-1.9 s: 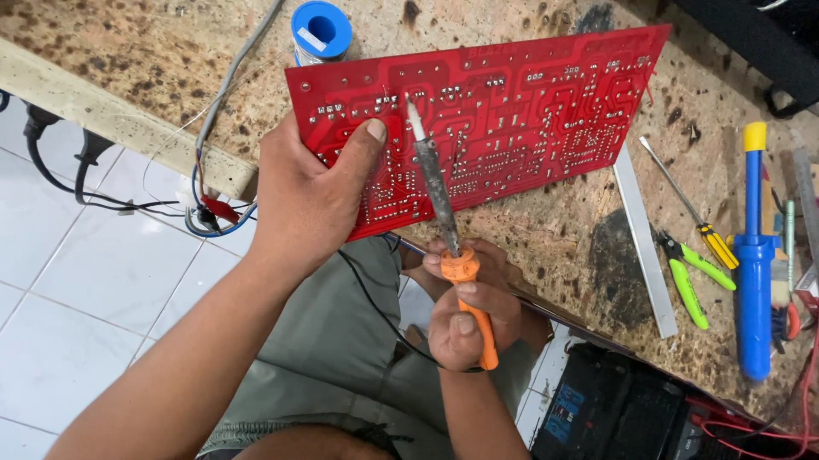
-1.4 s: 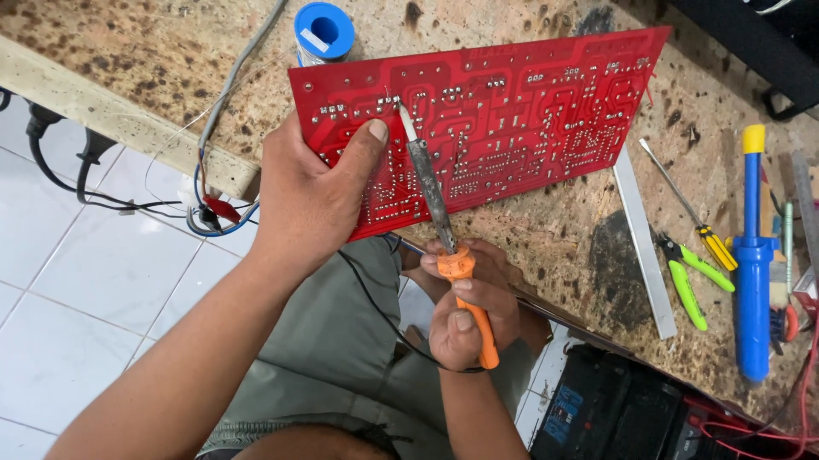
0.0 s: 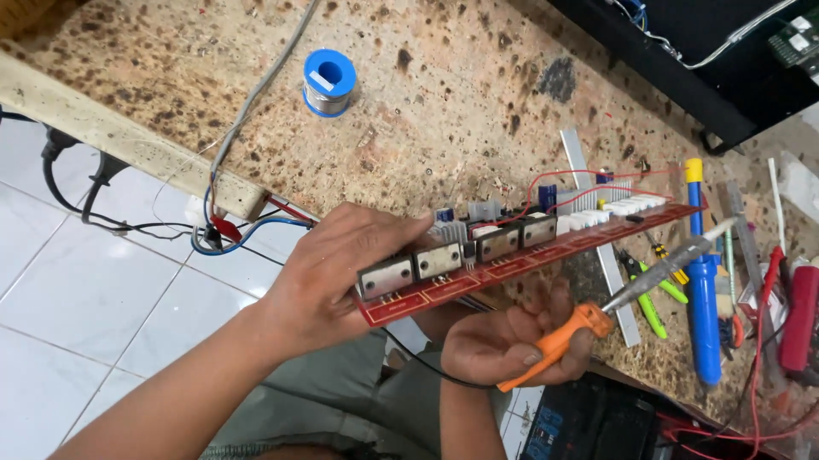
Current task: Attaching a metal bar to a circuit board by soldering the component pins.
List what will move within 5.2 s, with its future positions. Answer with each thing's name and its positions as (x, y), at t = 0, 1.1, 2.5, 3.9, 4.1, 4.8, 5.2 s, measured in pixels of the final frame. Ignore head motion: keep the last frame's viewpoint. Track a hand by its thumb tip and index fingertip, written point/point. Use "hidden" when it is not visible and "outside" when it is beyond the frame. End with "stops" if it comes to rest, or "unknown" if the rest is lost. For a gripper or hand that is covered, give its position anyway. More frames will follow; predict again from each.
red circuit board: (518, 249) (509, 272) (466, 190) (476, 182) stops
orange-handled soldering iron: (608, 309) (682, 244) (561, 185) (501, 220) (524, 269) (297, 352) (390, 383)
thin strand of solder wire: (179, 172) (179, 172) (179, 172) hidden hidden (199, 329) (264, 379)
left hand: (420, 291)/(427, 220) (435, 329)/(447, 266) (370, 221)/(368, 195) (276, 267)/(286, 280) (176, 261)/(126, 239) (191, 294)/(209, 299) (194, 318)/(194, 307)
right hand: (533, 351)/(584, 332) (575, 295)/(627, 280) (444, 256)/(525, 218) (387, 314)/(467, 263) (416, 367)/(495, 323) (267, 421)/(269, 429) (339, 455)/(352, 458)

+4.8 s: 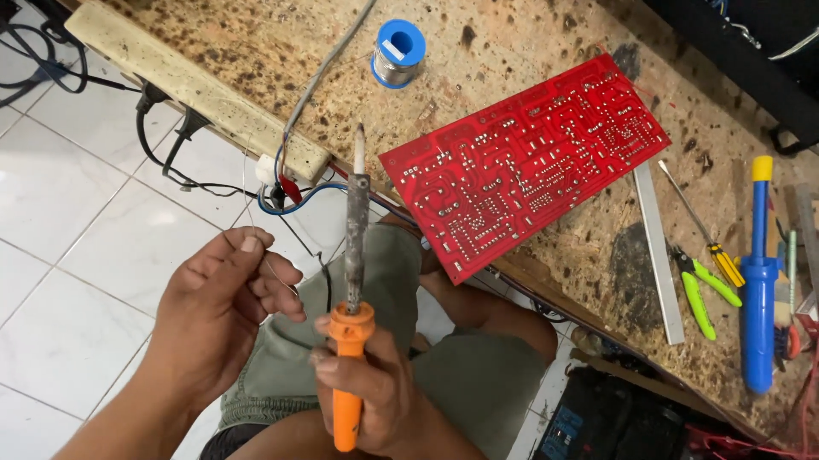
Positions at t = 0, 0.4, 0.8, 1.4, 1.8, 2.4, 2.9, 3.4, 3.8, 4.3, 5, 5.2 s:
orange-handled soldering iron: (353, 300) (437, 339) (561, 313) (541, 286) (518, 257) (516, 256) (516, 252) (521, 251) (522, 249) (521, 251) (525, 240) (528, 239)
thin strand of solder wire: (271, 266) (333, 313) (417, 341) (234, 92) (229, 80) (227, 80) (224, 83) (222, 84) (222, 75) stops
left hand: (257, 241)/(272, 247) (263, 260)/(262, 250) (386, 345)/(398, 323) (326, 160)/(334, 153) (315, 152)/(324, 151) (320, 152)/(331, 152) (321, 156)/(334, 154) (329, 160)/(342, 159) (323, 176)/(330, 176) (326, 165)/(340, 163) (338, 164)/(349, 160) (334, 163)/(347, 160)
right hand: (322, 361)/(328, 364) (385, 401)/(401, 402) (474, 375)/(534, 373) (601, 350)/(577, 308) (566, 290)/(526, 284) (569, 290)/(543, 269) (571, 284)/(541, 263) (576, 282)/(549, 262) (582, 281)/(551, 261) (578, 285)/(548, 265) (588, 266)/(552, 250) (591, 261)/(554, 246)

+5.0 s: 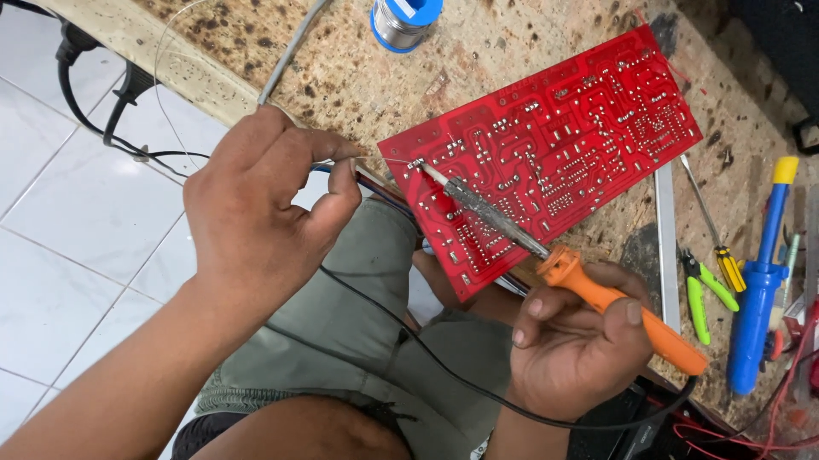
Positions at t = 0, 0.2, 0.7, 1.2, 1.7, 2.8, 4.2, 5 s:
red circuit board: (544, 158) (544, 158) (544, 158) (544, 158) (544, 158) (544, 158) (552, 156) (620, 238)
orange-handled soldering iron: (554, 261) (557, 259) (556, 257) (555, 259) (551, 265) (546, 269) (552, 251) (671, 373)
thin strand of solder wire: (164, 31) (165, 32) (165, 31) (166, 31) (165, 33) (170, 40) (214, 93) (214, 93)
left hand: (333, 157)/(348, 154) (328, 155)/(346, 153) (338, 157)/(350, 155) (342, 156)/(352, 157) (341, 159)/(350, 156) (356, 156)/(362, 163) (429, 209)/(422, 186) (469, 349)/(466, 335)
right hand: (632, 305)/(584, 274) (636, 299)/(586, 269) (635, 297)/(586, 269) (633, 300)/(585, 271) (626, 306)/(583, 279) (621, 315)/(578, 287) (470, 301)/(525, 288) (553, 381)/(623, 397)

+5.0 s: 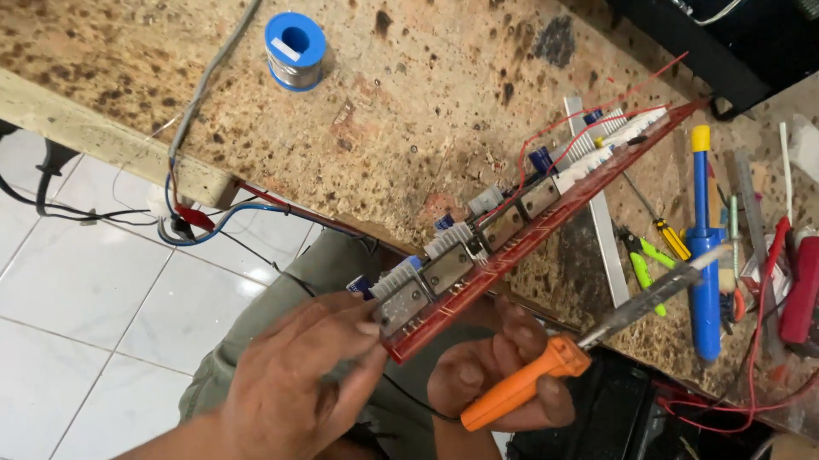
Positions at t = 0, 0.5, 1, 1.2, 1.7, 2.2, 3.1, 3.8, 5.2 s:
red circuit board: (525, 226) (546, 265) (547, 248) (537, 240) (471, 173) (435, 152) (440, 156) (434, 156) (432, 153)
orange-handled soldering iron: (582, 345) (633, 356) (623, 324) (612, 310) (518, 303) (458, 242) (458, 239) (465, 232) (452, 235)
left hand: (382, 351)/(372, 337) (416, 369)/(437, 332) (439, 337)/(432, 300) (430, 331)/(427, 287) (366, 250)/(339, 188) (321, 189)/(321, 165) (320, 193)/(328, 167) (302, 193)/(329, 173) (293, 198)/(312, 157)
right hand: (482, 372)/(540, 376) (549, 392)/(569, 332) (504, 351)/(574, 369) (507, 363)/(567, 361) (546, 383)/(537, 331) (513, 273)/(496, 257) (509, 266)/(494, 252) (515, 260)/(501, 246) (510, 258)/(491, 245)

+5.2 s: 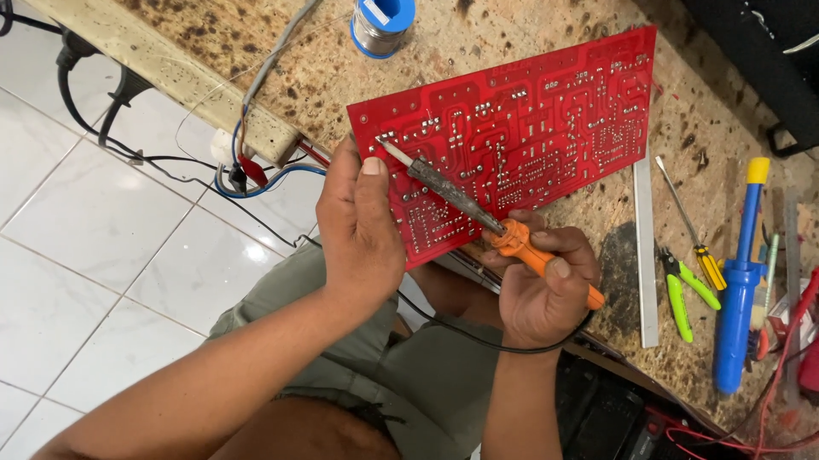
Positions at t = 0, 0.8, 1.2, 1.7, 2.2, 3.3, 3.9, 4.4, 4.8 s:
red circuit board: (509, 142) (512, 143) (511, 143) (514, 145) (516, 144) (519, 144) (518, 142) (572, 175) (607, 249)
orange-handled soldering iron: (500, 230) (501, 228) (514, 224) (509, 225) (506, 226) (506, 228) (520, 225) (676, 253) (694, 270)
left hand: (371, 165)/(392, 127) (377, 162)/(392, 126) (371, 158)/(406, 139) (376, 157)/(414, 139) (376, 158)/(411, 132) (374, 158)/(408, 135) (379, 156)/(413, 133) (445, 259)/(442, 182) (468, 354)/(506, 285)
right hand: (559, 261)/(539, 245) (556, 260)/(539, 244) (566, 253)/(549, 236) (566, 252)/(545, 239) (562, 252)/(543, 237) (563, 257)/(545, 243) (574, 255)/(553, 236) (644, 328)/(666, 279) (639, 336)/(671, 309)

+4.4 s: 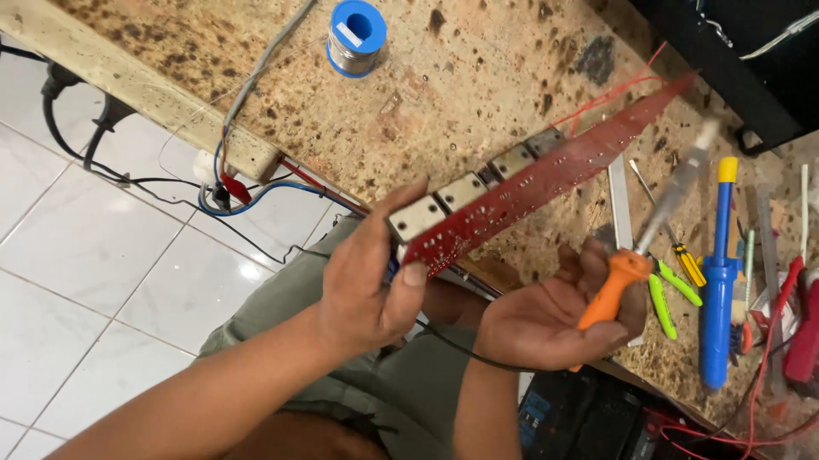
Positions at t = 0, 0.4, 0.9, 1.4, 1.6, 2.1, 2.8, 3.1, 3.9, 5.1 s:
red circuit board: (531, 181) (572, 251) (580, 262) (568, 258) (572, 259) (580, 261) (499, 170) (480, 153) stops
orange-handled soldering iron: (639, 252) (657, 267) (657, 271) (653, 278) (657, 279) (657, 276) (524, 265) (472, 245) (465, 241) (488, 237)
left hand: (414, 267)/(411, 193) (439, 358)/(475, 289) (441, 372)/(474, 305) (447, 361)/(466, 298) (443, 366)/(466, 301) (445, 373)/(474, 312) (358, 214)/(371, 147) (333, 169)/(358, 130) (334, 166)/(359, 122) (337, 165)/(348, 123)
right hand: (611, 326)/(631, 277) (610, 333)/(639, 306) (593, 313)/(621, 287) (538, 284)/(556, 269) (555, 293)/(576, 275) (606, 341)/(640, 306) (572, 333)/(544, 302) (526, 298)/(495, 279) (516, 292)/(484, 277) (544, 287)/(513, 271)

